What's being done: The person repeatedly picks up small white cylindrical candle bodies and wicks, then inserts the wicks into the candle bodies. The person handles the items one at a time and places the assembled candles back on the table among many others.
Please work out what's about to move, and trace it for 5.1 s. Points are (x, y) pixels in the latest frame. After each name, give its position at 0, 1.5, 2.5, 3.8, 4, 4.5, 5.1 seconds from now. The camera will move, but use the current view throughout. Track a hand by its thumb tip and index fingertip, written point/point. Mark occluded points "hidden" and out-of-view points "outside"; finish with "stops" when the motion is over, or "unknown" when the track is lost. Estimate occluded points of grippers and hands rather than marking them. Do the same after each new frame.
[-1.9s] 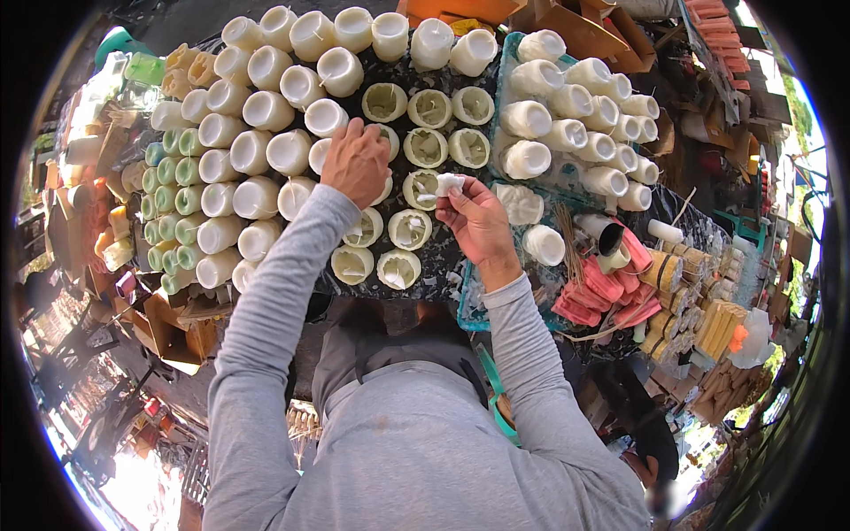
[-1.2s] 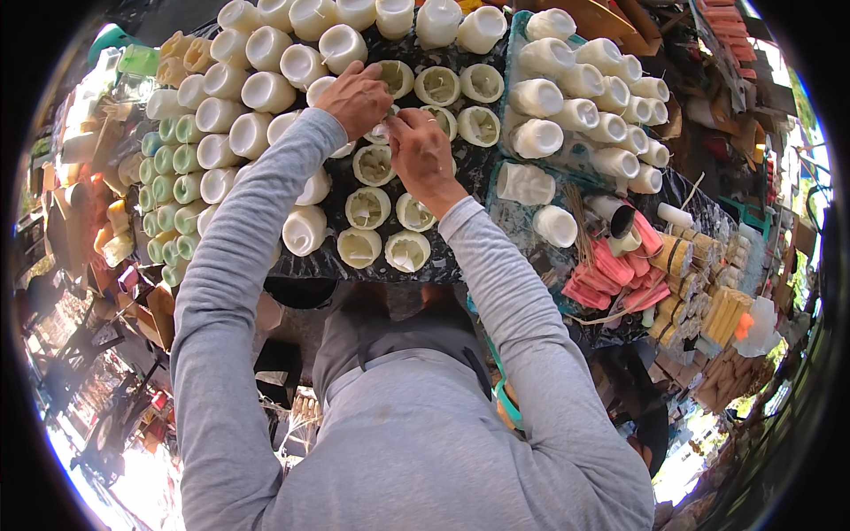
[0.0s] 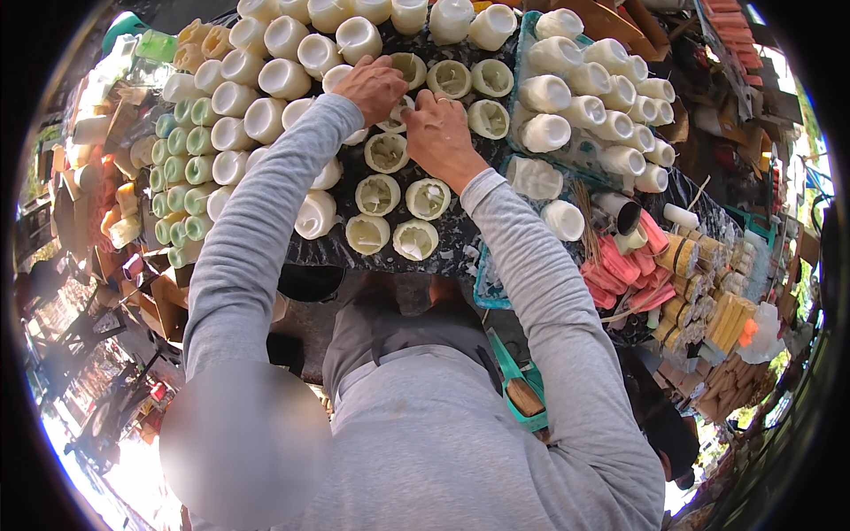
handful of white wax scraps: hidden (493, 263) (487, 276) (521, 269) (526, 272) (526, 271) (532, 278)
left hand: (394, 98)/(389, 98) (486, 232)/(495, 222) (485, 231)/(492, 218) (465, 296)/(464, 282) (471, 294)/(468, 280) (480, 291)/(479, 277) (478, 279)/(474, 268)
right hand: (410, 127)/(408, 123) (500, 275)/(505, 256) (487, 290)/(491, 259) (538, 251)/(524, 255) (543, 256)/(529, 257) (539, 270)/(527, 248) (540, 271)/(533, 268)

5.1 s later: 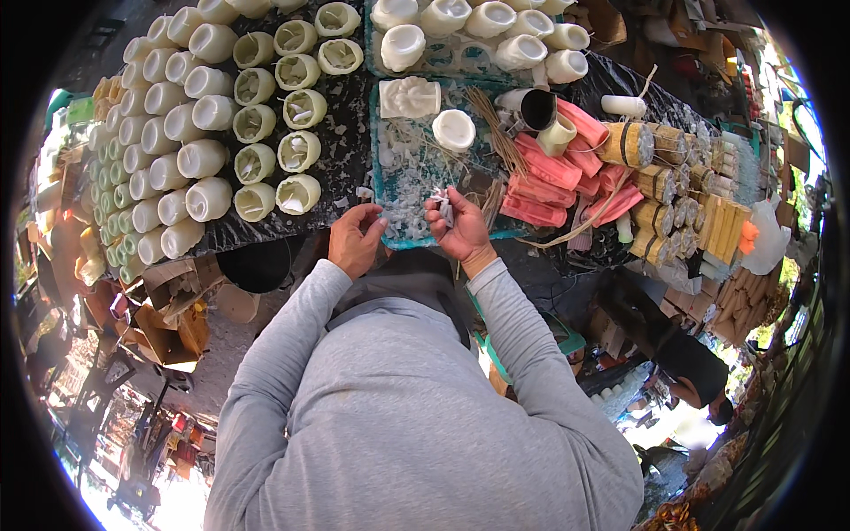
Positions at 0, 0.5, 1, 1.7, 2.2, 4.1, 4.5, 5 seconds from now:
handful of white wax scraps: (442, 204) (430, 190) (279, 73) (270, 42) hidden hidden hidden hidden
handful of white wax scraps: hidden hidden hidden hidden hidden (421, 192) (425, 196) (365, 120)
left hand: (383, 220)/(379, 210) (354, 247)/(351, 240) (315, 236)/(311, 225) (215, 150)/(208, 142) (304, 229)/(304, 213) (392, 231)/(383, 220) (285, 177)/(279, 164) (262, 43)/(263, 39)
right hand: (451, 195)/(439, 193) (429, 165)/(413, 171) (267, 61)/(265, 69) (265, 39)/(267, 34) (409, 174)/(419, 157) (435, 165)/(407, 168) (415, 183)/(408, 184) (353, 107)/(348, 106)

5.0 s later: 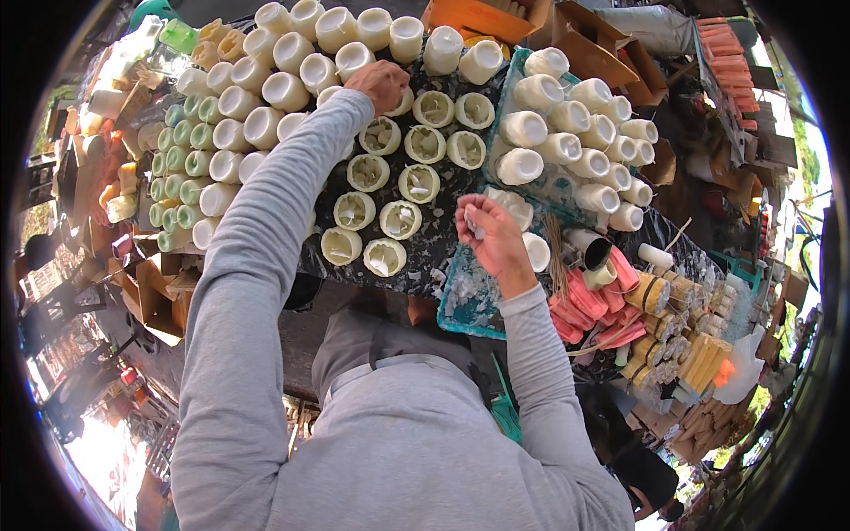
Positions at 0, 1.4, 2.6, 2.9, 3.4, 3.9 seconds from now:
handful of white wax scraps: hidden hidden (469, 293) (475, 278) (479, 243) (465, 103)
left hand: (398, 92)/(397, 87) (383, 88)/(395, 62) (387, 321)/(390, 304) (382, 314)/(385, 295) (370, 280)/(369, 265) (442, 110)/(440, 107)
right hand: (468, 207)/(462, 202) (469, 284)/(473, 263) (471, 287)/(464, 281) (490, 270)/(471, 264) (481, 229)/(473, 227) (460, 93)/(454, 93)

